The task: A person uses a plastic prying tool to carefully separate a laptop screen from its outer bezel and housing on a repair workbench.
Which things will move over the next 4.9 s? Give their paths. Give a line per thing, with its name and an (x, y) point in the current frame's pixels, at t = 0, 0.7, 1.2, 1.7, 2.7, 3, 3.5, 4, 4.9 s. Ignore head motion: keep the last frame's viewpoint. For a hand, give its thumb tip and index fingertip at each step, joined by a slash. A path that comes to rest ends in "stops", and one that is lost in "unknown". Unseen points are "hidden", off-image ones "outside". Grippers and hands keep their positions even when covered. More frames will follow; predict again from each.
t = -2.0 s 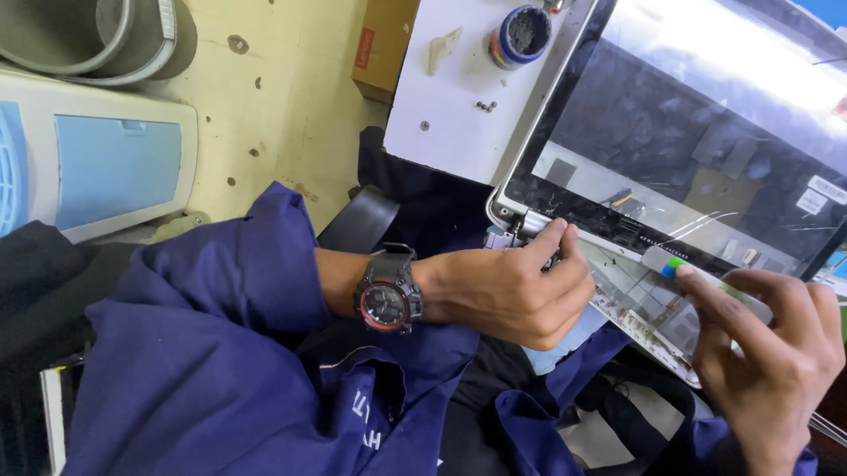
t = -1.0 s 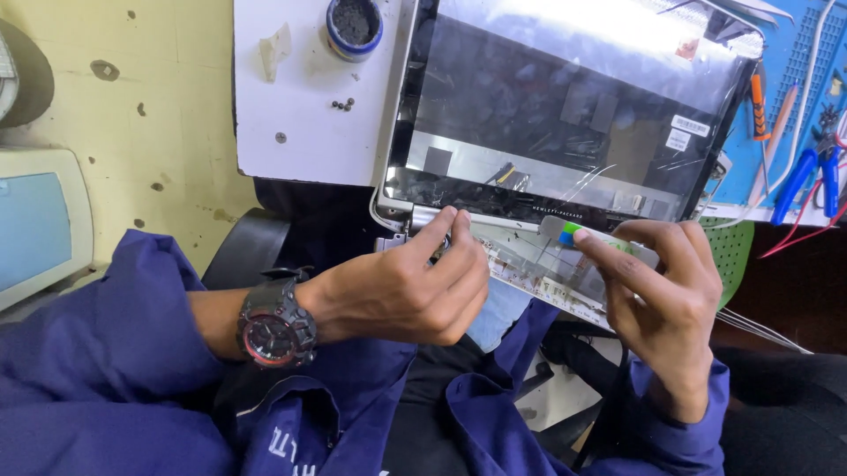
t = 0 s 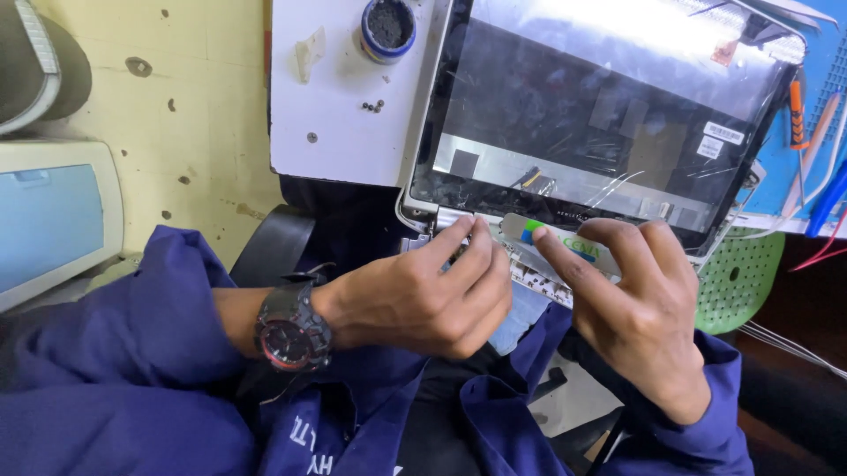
flat metal pry tool with green and blue label: (566, 243) (543, 241) (609, 288) (600, 309) (579, 296) (585, 300) (590, 294) (605, 308) (587, 314)
left hand: (496, 285)/(496, 266) (467, 282)/(430, 227) (484, 272)/(458, 240) (479, 264)/(457, 237) stops
right hand: (591, 248)/(540, 235) (544, 247)/(514, 230) (611, 294)/(605, 275) (593, 310)/(578, 303) (577, 299)/(564, 268) (580, 303)/(569, 272) (623, 305)/(582, 296) (614, 317)/(599, 311) (611, 331)/(583, 323)

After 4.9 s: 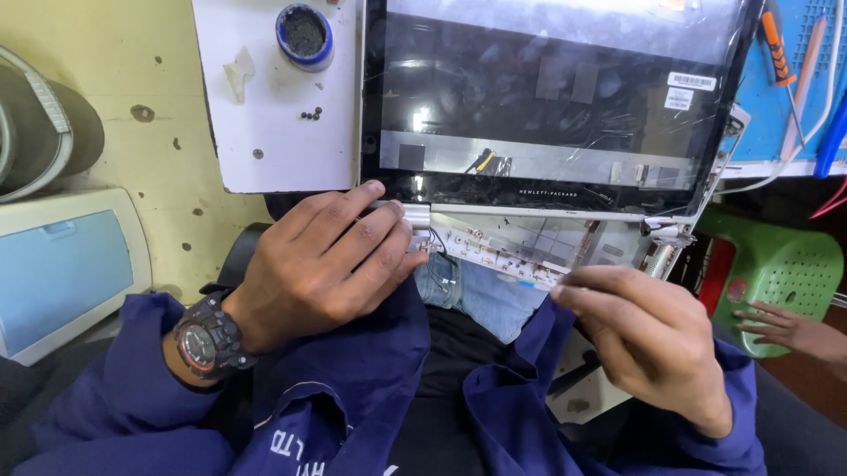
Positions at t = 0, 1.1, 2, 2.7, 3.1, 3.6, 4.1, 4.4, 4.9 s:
flat metal pry tool with green and blue label: (562, 287) (804, 205) (796, 166) (772, 187) (787, 187) (787, 185) (787, 198) (786, 204) (761, 228)
left hand: (432, 251)/(407, 227) (428, 242)/(411, 229) (433, 271)/(412, 221) (425, 242)/(423, 216) stops
right hand: (588, 301)/(561, 297) outside/(821, 191) outside/(813, 155) (837, 161)/(783, 171) outside/(801, 172) outside/(800, 170) outside/(803, 183) outside/(803, 190) (817, 215)/(778, 218)

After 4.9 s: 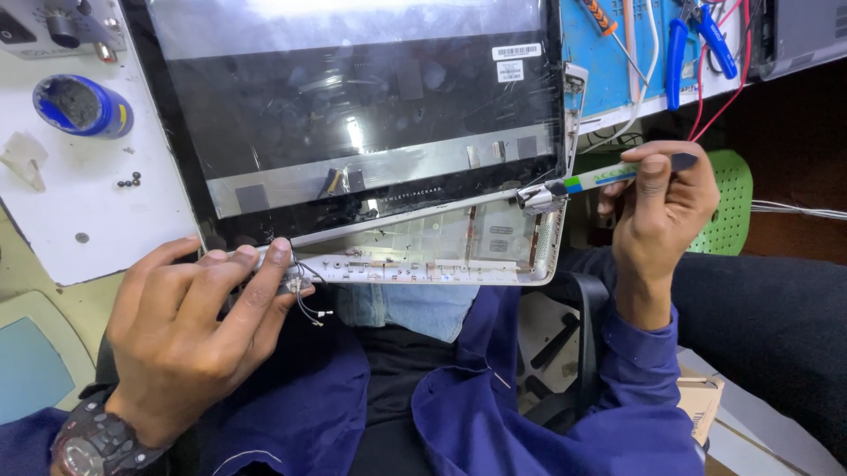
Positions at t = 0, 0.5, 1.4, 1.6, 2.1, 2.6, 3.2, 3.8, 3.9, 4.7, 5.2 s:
flat metal pry tool with green and blue label: (619, 173) (634, 167) (620, 169) (617, 172) (580, 178) (522, 189) (531, 252) (550, 227) (623, 182) (685, 19) outside
left hand: (298, 274)/(283, 250) (294, 278)/(285, 251) (293, 277)/(284, 254) (296, 278)/(284, 251) (293, 277)/(283, 254) (298, 280)/(281, 247) (470, 318)/(468, 291) (438, 306)/(437, 293) (421, 292)/(420, 284) (273, 305)/(222, 217) (318, 282)/(343, 259)
right hand: (656, 150)/(633, 159) (674, 147)/(651, 154) (664, 153)/(639, 159) (656, 156)/(631, 162) (613, 159)/(594, 163) (544, 167)/(535, 168) (568, 220)/(555, 215) (601, 213)/(588, 206) (669, 181)/(662, 176) (683, 32)/outside outside

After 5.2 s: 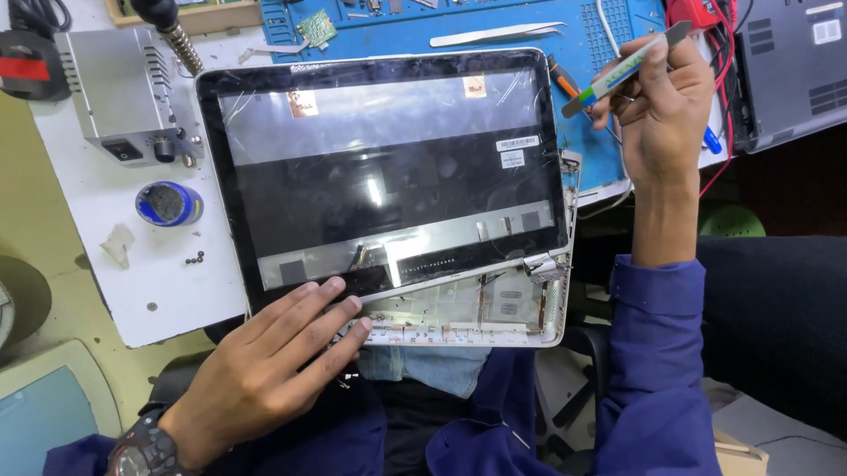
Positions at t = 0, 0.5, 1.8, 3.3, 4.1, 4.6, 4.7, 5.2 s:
flat metal pry tool with green and blue label: (625, 69) (602, 86) (603, 115) (621, 143) (618, 145) (623, 148) (623, 150) (615, 156)
right hand: (655, 42)/(625, 55) (616, 56)/(599, 71) (615, 93)/(601, 103) (643, 123)/(631, 121) (640, 119)/(630, 121) (643, 127)/(637, 127) (643, 130)/(635, 132) (627, 138)/(625, 142)

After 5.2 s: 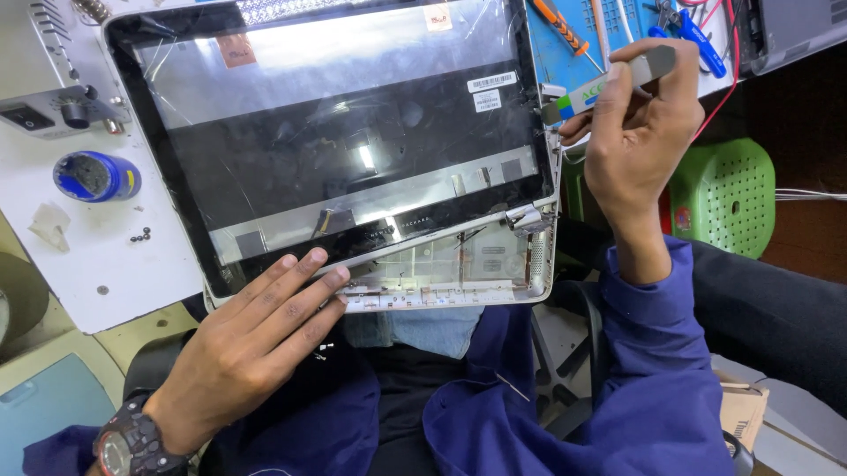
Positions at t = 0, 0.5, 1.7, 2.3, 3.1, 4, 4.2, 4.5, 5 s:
flat metal pry tool with green and blue label: (606, 86) (592, 88) (595, 126) (632, 121) (630, 183) (608, 178) (610, 154) (613, 135) (620, 143)
left hand: (325, 319)/(345, 298) (321, 325)/(347, 303) (335, 346)/(352, 314) (335, 337)/(352, 307) (335, 341)/(353, 306) (334, 333)/(356, 295) (340, 333)/(357, 294) (337, 336)/(352, 292) (332, 317)/(351, 290)
right hand: (620, 62)/(617, 68) (593, 65)/(592, 71) (579, 104)/(566, 112) (618, 101)/(597, 108) (608, 165)/(589, 168) (584, 158)/(569, 163) (588, 136)/(571, 142) (593, 121)/(571, 142) (599, 122)/(582, 129)

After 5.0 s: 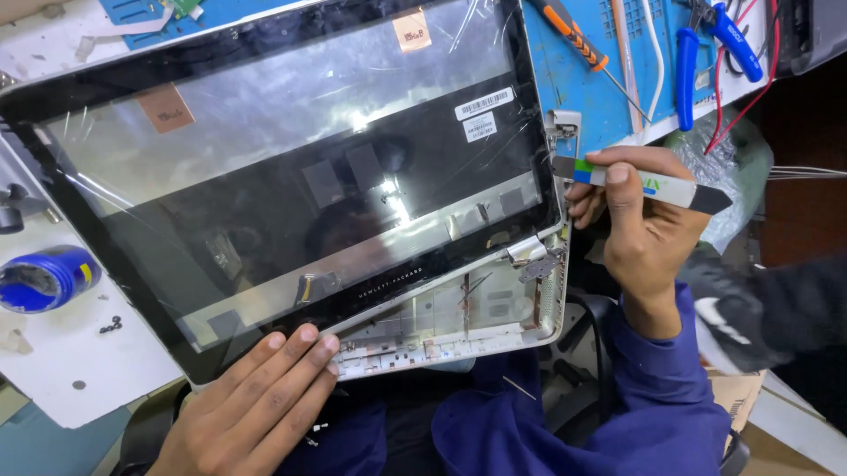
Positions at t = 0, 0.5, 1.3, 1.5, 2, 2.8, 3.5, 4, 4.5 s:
flat metal pry tool with green and blue label: (641, 184) (635, 151) (631, 172) (632, 174) (627, 180) (630, 169) (661, 170) (622, 272) (605, 275)
left hand: (322, 397)/(340, 365) (323, 398)/(340, 365) (324, 424)/(338, 363) (325, 414)/(339, 365) (328, 388)/(341, 368) (603, 146)/(554, 124) (605, 112)/(553, 108) (592, 100)/(528, 104) (605, 94)/(519, 111)
right hand: (617, 161)/(595, 161) (596, 135)/(581, 147) (594, 169)/(581, 157) (602, 177)/(585, 162) (601, 187)/(588, 172) (604, 161)/(594, 154) (632, 155)/(625, 141) (597, 254)/(578, 255) (583, 261)/(562, 257)

